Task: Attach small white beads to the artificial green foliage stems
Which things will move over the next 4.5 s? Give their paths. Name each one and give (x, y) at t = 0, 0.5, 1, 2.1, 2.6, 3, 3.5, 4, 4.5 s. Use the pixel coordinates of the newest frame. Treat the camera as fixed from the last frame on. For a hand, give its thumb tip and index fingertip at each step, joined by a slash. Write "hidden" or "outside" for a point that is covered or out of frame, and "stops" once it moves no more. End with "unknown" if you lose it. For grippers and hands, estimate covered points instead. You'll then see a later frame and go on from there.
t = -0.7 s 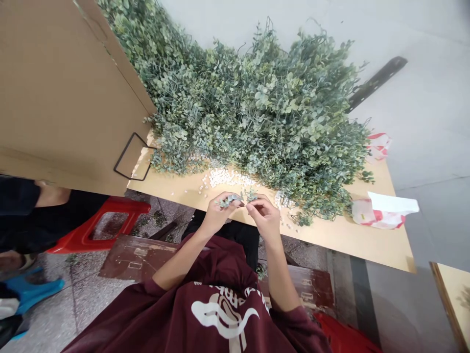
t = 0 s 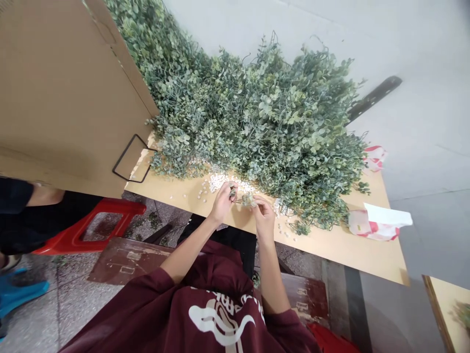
small green foliage sprig: (241, 197) (245, 205) stops
left hand: (230, 187)/(238, 187) (243, 200)/(243, 205) (245, 207)/(240, 212) stops

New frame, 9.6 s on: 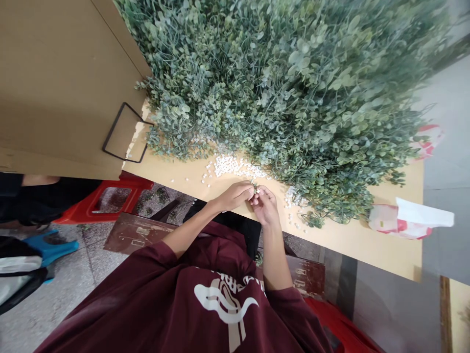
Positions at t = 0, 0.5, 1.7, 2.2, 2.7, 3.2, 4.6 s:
small green foliage sprig: (255, 187) (255, 188) (255, 186) (254, 185) (246, 192) (249, 193) (242, 194)
left hand: (255, 189)/(248, 199) (255, 189)/(247, 199) (255, 188)/(249, 199) (255, 188)/(248, 198) (240, 177)/(238, 190) (243, 203)/(251, 191) (247, 196)/(250, 188)
right hand: (260, 190)/(258, 192) (259, 190)/(257, 193) (258, 187)/(256, 192) (256, 190)/(255, 190) (263, 192)/(263, 183) (254, 194)/(250, 185) (256, 191)/(255, 191)

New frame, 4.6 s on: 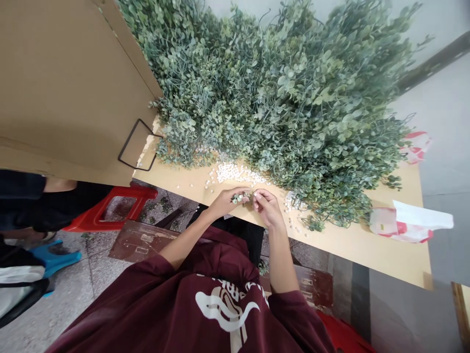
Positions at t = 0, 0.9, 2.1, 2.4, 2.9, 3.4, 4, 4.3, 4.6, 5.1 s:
left hand: (247, 200)/(250, 192) (245, 200)/(248, 192) (246, 201)/(247, 196) (246, 202)/(248, 195) (247, 201)/(253, 187) (246, 201)/(254, 190) (247, 199)/(253, 187) (247, 198)/(251, 186) (246, 199)/(249, 185) (246, 198)/(246, 182)
right hand: (256, 195)/(255, 195) (251, 196)/(250, 197) (249, 198)/(248, 198) (248, 197)/(247, 199) (247, 196)/(248, 200) (247, 197)/(247, 201) (247, 196)/(247, 198) (248, 196)/(247, 196) (247, 197)/(244, 196) (255, 187)/(253, 186)

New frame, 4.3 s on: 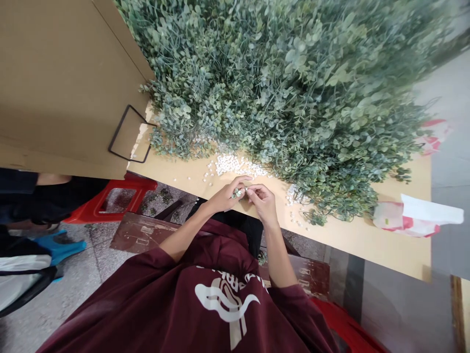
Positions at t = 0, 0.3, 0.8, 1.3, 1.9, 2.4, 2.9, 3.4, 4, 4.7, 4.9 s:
small green foliage sprig: (239, 192) (239, 193) (236, 192) (245, 196) (246, 199) (234, 190) (237, 193) (240, 195) stops
left hand: (248, 193)/(253, 179) (247, 193)/(250, 178) (247, 192)/(247, 175) (253, 206)/(255, 192) (252, 202)/(250, 199) (243, 189)/(241, 190) (245, 191)/(244, 193) (248, 196)/(246, 197) (247, 198)/(252, 196) (249, 198)/(248, 199) (248, 197)/(248, 197)
right hand: (249, 190)/(248, 189) (248, 191)/(245, 190) (257, 180)/(254, 179) (255, 183)/(253, 185) (265, 198)/(263, 194) (255, 197)/(253, 195) (245, 194)/(243, 191) (249, 196)/(246, 196) (256, 195)/(254, 193) stops

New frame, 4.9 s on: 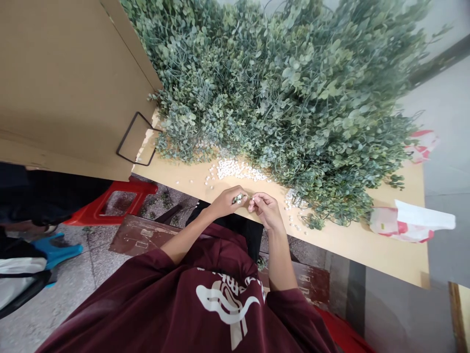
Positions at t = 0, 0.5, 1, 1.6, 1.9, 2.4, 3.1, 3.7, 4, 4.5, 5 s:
small green foliage sprig: (239, 199) (244, 167) (242, 171) (243, 172) (244, 170) (246, 172) (246, 172) (245, 172) (245, 172) (245, 172) (250, 183)
left hand: (248, 199)/(247, 200) (251, 169)/(250, 171) (251, 171)/(251, 173) (251, 172)/(251, 174) (252, 172)/(254, 173) (253, 173)/(254, 177) (254, 173)/(253, 175) (253, 173)/(253, 176) (253, 173)/(253, 177) (252, 173)/(252, 176) (257, 185)/(258, 185)
right hand: (254, 198)/(252, 198) (257, 169)/(255, 169) (258, 171)/(255, 171) (257, 171)/(255, 172) (257, 170)/(255, 172) (257, 169)/(255, 173) (257, 169)/(255, 172) (256, 170)/(255, 174) (255, 170)/(254, 174) (254, 169)/(253, 173) (260, 180)/(260, 176)

